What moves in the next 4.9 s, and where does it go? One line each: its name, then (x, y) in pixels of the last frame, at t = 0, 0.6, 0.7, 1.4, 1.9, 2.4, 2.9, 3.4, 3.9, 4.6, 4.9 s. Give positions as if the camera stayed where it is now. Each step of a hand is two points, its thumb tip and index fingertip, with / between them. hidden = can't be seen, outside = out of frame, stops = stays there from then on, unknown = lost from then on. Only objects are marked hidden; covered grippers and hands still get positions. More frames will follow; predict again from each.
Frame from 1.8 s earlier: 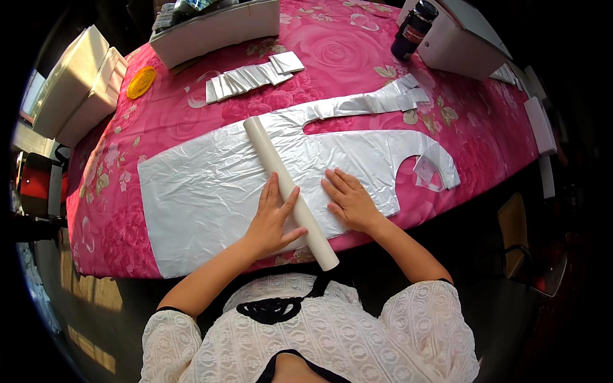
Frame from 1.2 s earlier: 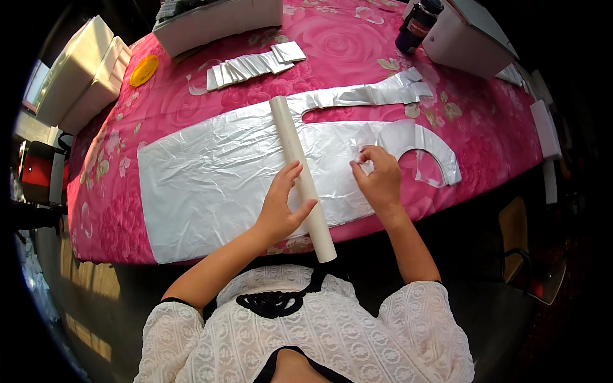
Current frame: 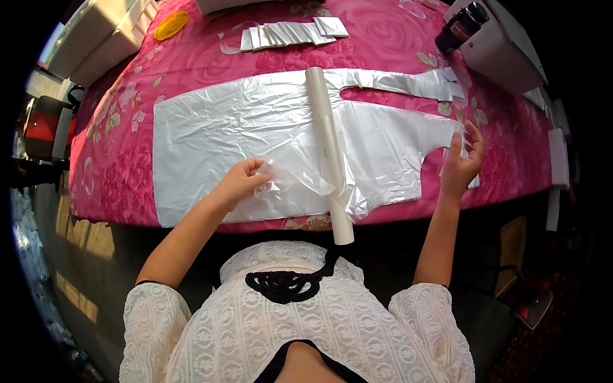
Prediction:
thin translucent plastic apron: (287, 158) (284, 160) (287, 160) (283, 160) (265, 155) (261, 149) (261, 149) (266, 143) (266, 140) (245, 134) (243, 147)
left hand: (268, 179)/(271, 167) (264, 181)/(266, 167) (263, 181)/(265, 166) (265, 170)/(263, 173) (189, 154)/(190, 151) (298, 170)/(306, 141) (326, 190)/(323, 152) (327, 193)/(323, 155) (328, 194)/(324, 154) (330, 200)/(327, 159) (262, 206)/(261, 170)
right hand: (453, 139)/(464, 130) (325, 143)/(322, 145) (378, 132)/(370, 132) (375, 205)/(380, 209) (343, 234)/(351, 235) (341, 237)/(350, 237) (343, 235)/(357, 234) (340, 81)/(333, 92) (471, 38)/(462, 24) (194, 188)/(180, 153) (352, 167)/(343, 137)

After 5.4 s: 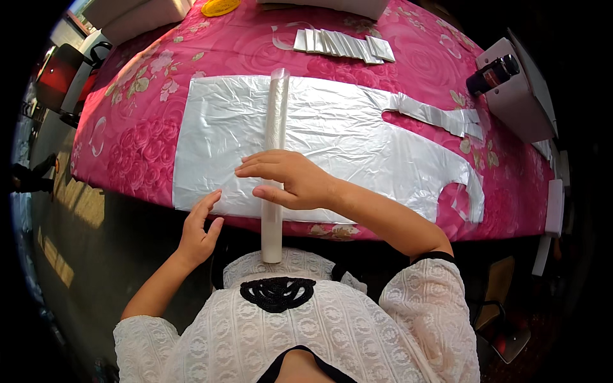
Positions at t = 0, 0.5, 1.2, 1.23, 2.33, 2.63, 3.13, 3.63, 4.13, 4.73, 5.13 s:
white plastic tube: (274, 165) (213, 163) (281, 86) (290, 83) (271, 100) (271, 105) (302, 121) (278, 152) (265, 188) (258, 191) (252, 194)
thin translucent plastic apron: (254, 142) (215, 139) (291, 52) (301, 49) (283, 80) (279, 86) (315, 96) (286, 130) (279, 166) (273, 170) (269, 171)
left hand: (220, 220)/(218, 195) (218, 219)/(217, 219) (262, 207)/(277, 190) (270, 200)/(277, 183) (288, 194)/(279, 178) (288, 194)/(281, 181) (241, 218)/(301, 213) (262, 175)/(274, 186) (251, 225)/(250, 225) (235, 227)/(246, 232) (224, 226)/(240, 235)
right hand: (256, 194)/(242, 175) (191, 182)/(183, 162) (269, 61)/(253, 68) (271, 60)/(261, 64) (289, 146)/(286, 126) (286, 165)/(281, 139) (271, 205)/(263, 182) (259, 218)/(273, 209) (221, 214)/(234, 207) (321, 104)/(319, 109) (303, 117)/(304, 125)

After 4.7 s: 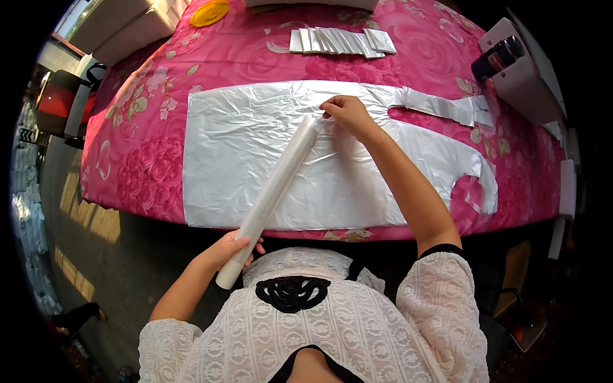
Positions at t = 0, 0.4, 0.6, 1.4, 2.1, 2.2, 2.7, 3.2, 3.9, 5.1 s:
white plastic tube: (268, 199) (262, 203) (263, 204) (315, 213) (322, 173) (322, 173) (415, 129) (317, 147) (323, 105) (323, 105)
thin translucent plastic apron: (282, 177) (277, 179) (276, 182) (333, 140) (329, 136) (324, 136) (325, 143) (320, 173) (320, 185) (322, 166)
left hand: (249, 239)/(260, 241) (237, 239)/(255, 245) (240, 242)/(256, 245) (256, 232)/(259, 213) (304, 241)/(316, 196) (312, 246)/(319, 200) (312, 247)/(330, 203) (322, 236)/(338, 215) (307, 240)/(322, 228) unknown
right hand: (324, 105)/(322, 110) (306, 121)/(308, 129) (309, 124)/(312, 129) (382, 85)/(381, 88) (360, 87)/(360, 84) (343, 118)/(342, 106) (412, 148)/(416, 125) (329, 153)/(314, 134) (330, 222)/(313, 201) (333, 176)/(340, 159)

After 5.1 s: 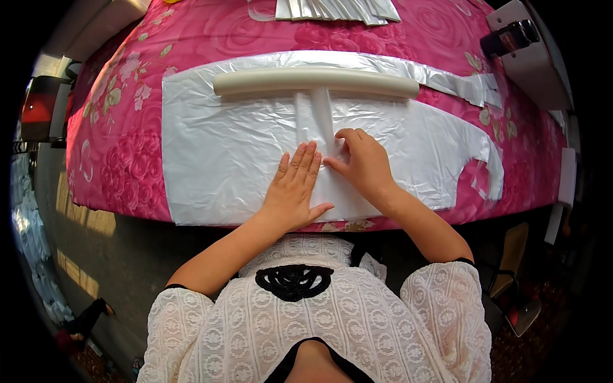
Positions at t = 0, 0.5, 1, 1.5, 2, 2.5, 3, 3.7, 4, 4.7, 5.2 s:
thin translucent plastic apron: (317, 148) (316, 154) (316, 170) (308, 152) (306, 149) (313, 147) (307, 144) (303, 107) (392, 16) hidden hidden
stack of folded white aprons: (336, 9) (336, 9) (336, 9) (336, 9) (336, 9) (336, 9) (336, 9) (336, 9) (336, 9) (313, 11) (313, 141)
right hand: (330, 160)/(338, 140) (337, 145)/(321, 129) (337, 181)/(321, 173) (323, 156)/(325, 157) (322, 149)/(331, 158) (323, 156)/(329, 156) (292, 161)/(289, 129) (320, 102)/(321, 94) (396, 12)/(402, 13) (313, 2)/(322, 1) (316, 171)/(332, 112)

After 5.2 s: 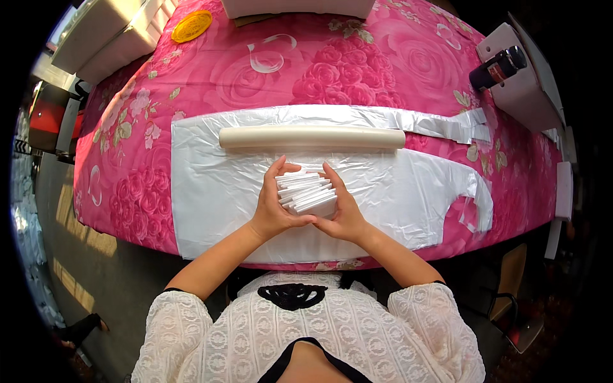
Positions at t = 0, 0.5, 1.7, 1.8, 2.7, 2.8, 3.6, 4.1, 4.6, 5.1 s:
stack of folded white aprons: (306, 192) (311, 217) (311, 206) (311, 207) (311, 204) (311, 203) (312, 203) (313, 207) stops
left hand: (317, 222)/(284, 157) (318, 230)/(295, 177) (316, 216)/(301, 183) (317, 217)/(301, 183) (313, 215)/(296, 179) (313, 214)/(296, 178) (316, 218)/(298, 179) stops
right hand: (310, 217)/(324, 165) (310, 219)/(314, 177) (309, 218)/(309, 182) (317, 220)/(316, 180) (319, 184)/(310, 174) (322, 179)/(314, 171) (333, 186)/(324, 170) (325, 193)/(320, 172) (324, 194)/(319, 179) (327, 197)/(322, 177)

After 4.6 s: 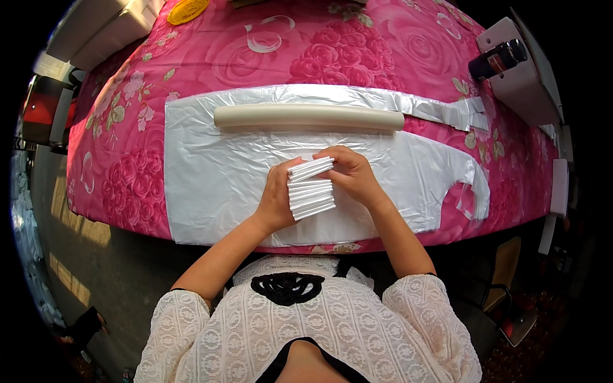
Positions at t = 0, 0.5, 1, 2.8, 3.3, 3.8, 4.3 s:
stack of folded white aprons: (311, 189) (311, 189) (311, 189) (315, 197) (321, 200) (324, 201) (322, 194)
small stack of folded white aprons: hidden hidden hidden (333, 138) (252, 19) (246, 17) (239, 15)
left hand: (313, 201)/(298, 160) (313, 201)/(300, 160) (313, 202)/(300, 160) (315, 197)/(298, 156) (317, 203)/(311, 170) (323, 210)/(313, 173) (321, 204)/(309, 165)
right hand: (321, 175)/(316, 159) (324, 178)/(319, 157) (328, 179)/(319, 157) (335, 147)/(333, 137) (255, 22)/(259, 29) (245, 34)/(274, 5) (267, 57)/(266, 56)

